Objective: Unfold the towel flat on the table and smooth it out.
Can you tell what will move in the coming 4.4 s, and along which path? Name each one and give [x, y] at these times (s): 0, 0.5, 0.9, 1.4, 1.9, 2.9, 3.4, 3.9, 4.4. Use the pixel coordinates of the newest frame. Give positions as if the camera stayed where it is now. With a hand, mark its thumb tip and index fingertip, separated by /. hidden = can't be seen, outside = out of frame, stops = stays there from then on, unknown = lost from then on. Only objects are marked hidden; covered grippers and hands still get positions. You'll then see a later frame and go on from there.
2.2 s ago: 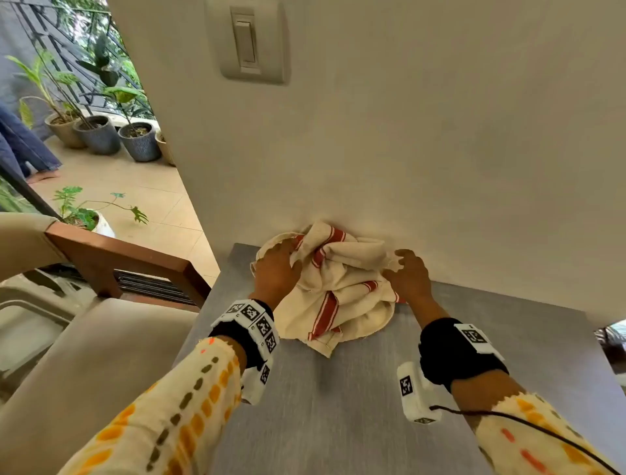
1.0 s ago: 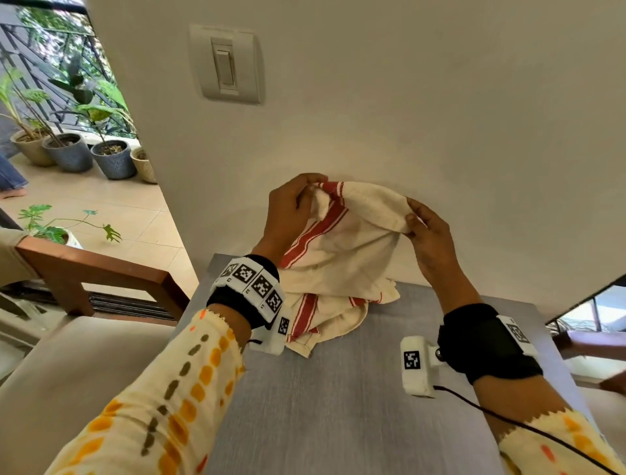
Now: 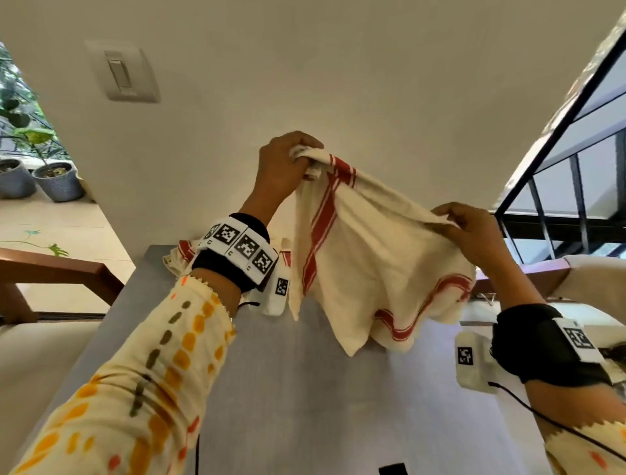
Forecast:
cream towel with red stripes: [377, 255] [407, 263] [429, 265] [419, 242] [419, 268] [371, 406] [368, 393] [369, 369] [371, 362]
left hand: [304, 160]/[320, 148] [283, 150]/[293, 134] [283, 145]/[296, 140] [281, 127]/[297, 114] [284, 201]/[284, 199] [244, 459]/[227, 470] [277, 318]/[273, 329] [304, 283]/[286, 283] [300, 281]/[291, 267]
right hand: [428, 223]/[429, 216] [552, 244]/[547, 235] outside [606, 176]/[609, 169] [590, 268]/[609, 267] outside [435, 366]/[435, 355] [417, 337]/[417, 326] [417, 321]/[420, 315]

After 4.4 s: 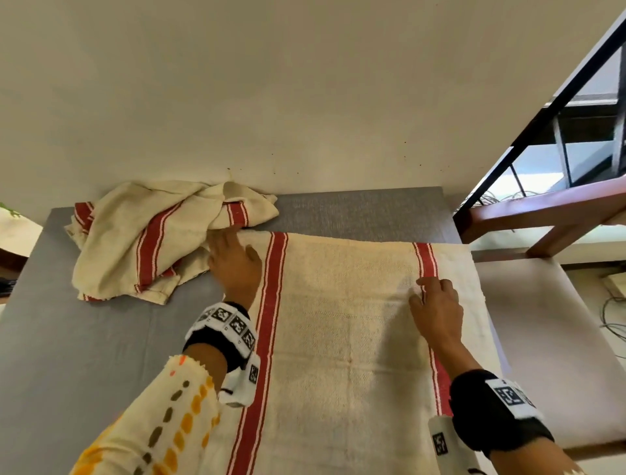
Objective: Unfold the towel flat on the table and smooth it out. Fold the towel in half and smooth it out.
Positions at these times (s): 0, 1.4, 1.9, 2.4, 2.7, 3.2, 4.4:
cream towel with red stripes: [350, 353] [348, 383] [349, 393] [346, 404] [346, 409] [353, 448] [356, 339]
left hand: [249, 248]/[234, 229] [246, 385]/[235, 351] [304, 455]/[297, 408] outside/[223, 451] outside outside [222, 281]/[217, 282]
right hand: [416, 291]/[420, 279] [421, 389]/[438, 353] outside/[331, 434] outside outside outside [506, 295]/[501, 292]

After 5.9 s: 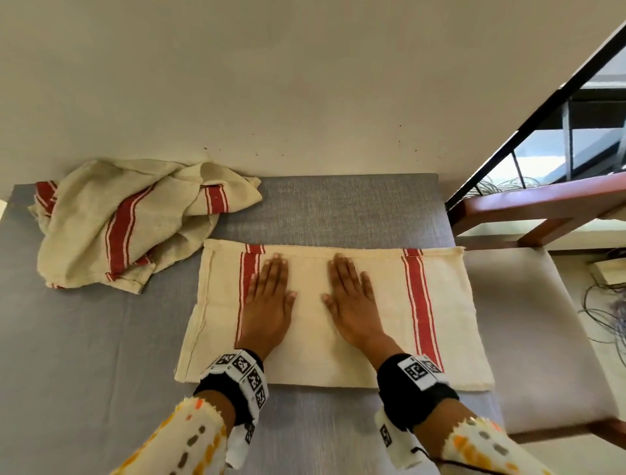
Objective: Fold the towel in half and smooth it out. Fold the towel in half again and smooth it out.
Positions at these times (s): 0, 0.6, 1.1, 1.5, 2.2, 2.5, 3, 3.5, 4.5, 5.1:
cream towel with red stripes: [333, 315] [334, 317] [334, 319] [335, 321] [321, 329] [283, 327] [259, 324] [260, 323] [263, 318] [249, 347]
left hand: [294, 290]/[281, 261] [296, 314]/[280, 283] [241, 348]/[229, 314] [207, 349]/[198, 329] [188, 335]/[190, 326] [192, 308]/[202, 311] [237, 276]/[262, 309] [226, 266]/[228, 252] [207, 262]/[205, 258] [178, 270]/[181, 255]
right hand: [324, 294]/[335, 260] [371, 319]/[389, 284] [445, 364]/[462, 333] [471, 369]/[488, 371] [439, 319]/[442, 317] [359, 304]/[361, 301] [259, 323]/[267, 320] [211, 352]/[220, 339] [193, 378]/[192, 361] [228, 362]/[217, 349]

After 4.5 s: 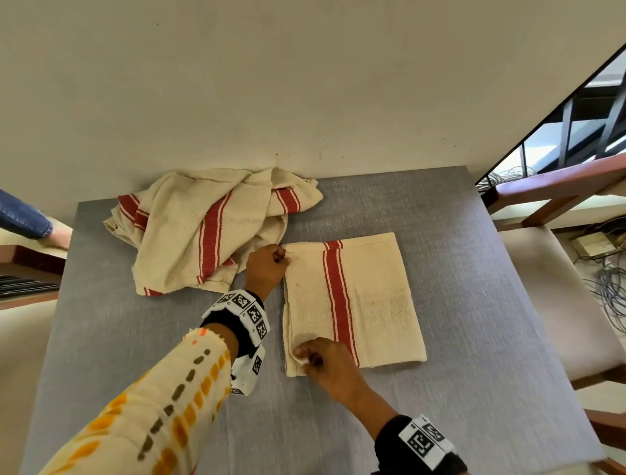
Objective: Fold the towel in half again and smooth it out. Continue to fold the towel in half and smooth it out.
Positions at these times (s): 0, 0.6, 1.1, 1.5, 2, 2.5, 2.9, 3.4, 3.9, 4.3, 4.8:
cream towel with red stripes: [352, 302] [355, 325] [350, 323] [353, 324] [351, 324] [353, 324] [361, 336] [358, 322] [356, 310] [351, 320] [348, 320]
left hand: [288, 258]/[283, 255] [275, 265]/[273, 252] [320, 299]/[309, 270] [329, 308]/[317, 276] [312, 341]/[305, 311] [291, 374]/[309, 351] [299, 375]/[310, 363] [298, 333]/[293, 317] [295, 316]/[290, 313] [289, 320]/[278, 324] [331, 324]/[330, 294]
right hand: [302, 361]/[295, 347] [338, 340]/[325, 330] [347, 302]/[352, 272] [367, 312]/[376, 282] [394, 345]/[400, 315] [416, 341]/[422, 342] [428, 350]/[425, 330] [432, 340]/[422, 336] [412, 290]/[409, 295] [406, 293]/[408, 301] [355, 322]/[345, 295]

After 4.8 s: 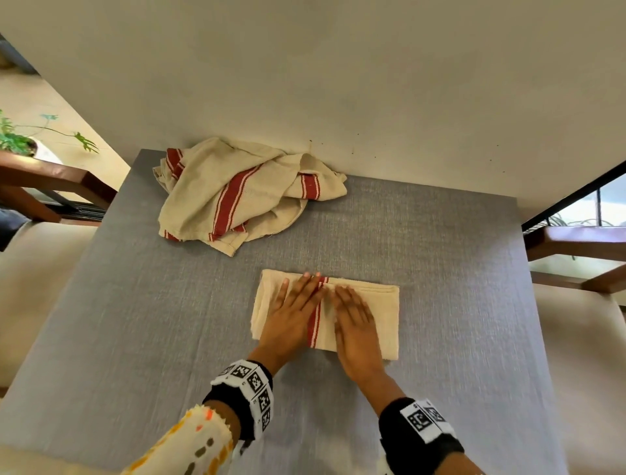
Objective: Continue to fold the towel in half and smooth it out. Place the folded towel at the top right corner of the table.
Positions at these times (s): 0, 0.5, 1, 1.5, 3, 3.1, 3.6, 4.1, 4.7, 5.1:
cream towel with red stripes: [329, 313] [328, 314] [329, 306] [372, 259] [374, 291] [372, 292] [381, 326] [381, 325] [382, 327] [409, 306]
left hand: [312, 312]/[321, 285] [292, 288]/[285, 263] [339, 300]/[324, 253] [361, 242]/[362, 233] [355, 272]/[349, 282] [354, 271]/[342, 273] [368, 291]/[342, 279] [369, 321]/[366, 288] [357, 300]/[349, 298] [382, 273]/[377, 282]
right hand: [335, 318]/[334, 289] [374, 306]/[396, 283] [372, 303]/[375, 297] [381, 284]/[387, 254] [401, 294]/[406, 296] [401, 293]/[407, 296] [396, 295]/[391, 285] [383, 323]/[401, 297] [404, 322]/[415, 322] [440, 298]/[448, 294]

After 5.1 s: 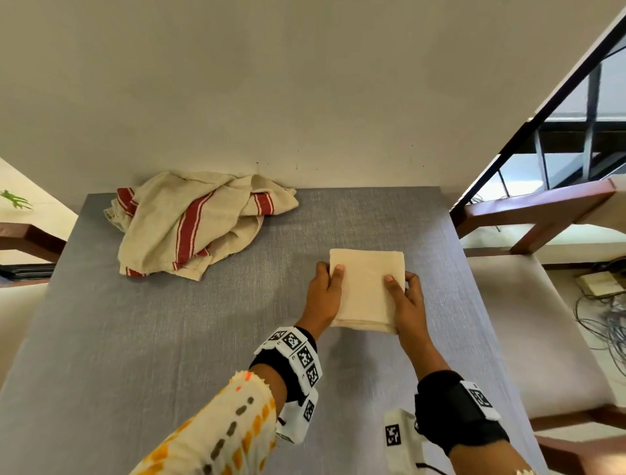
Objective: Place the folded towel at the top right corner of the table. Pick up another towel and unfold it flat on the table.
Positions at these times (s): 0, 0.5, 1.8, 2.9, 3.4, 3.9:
cream towel with red stripes: [367, 289] [408, 226] [413, 204] [408, 203] stops
cream towel with red stripes: [194, 222] [194, 222] [194, 222] [194, 222] [188, 220] [186, 202]
left hand: [339, 265]/[336, 275] [386, 208]/[376, 211] [390, 188]/[386, 192] [143, 242]/[125, 226] [156, 221]/[144, 207] [137, 141]/[153, 136]
right hand: [389, 275]/[395, 271] [436, 213]/[432, 215] [437, 192]/[437, 192] [252, 215]/[255, 208] [217, 199]/[207, 199] [182, 183]/[201, 163]

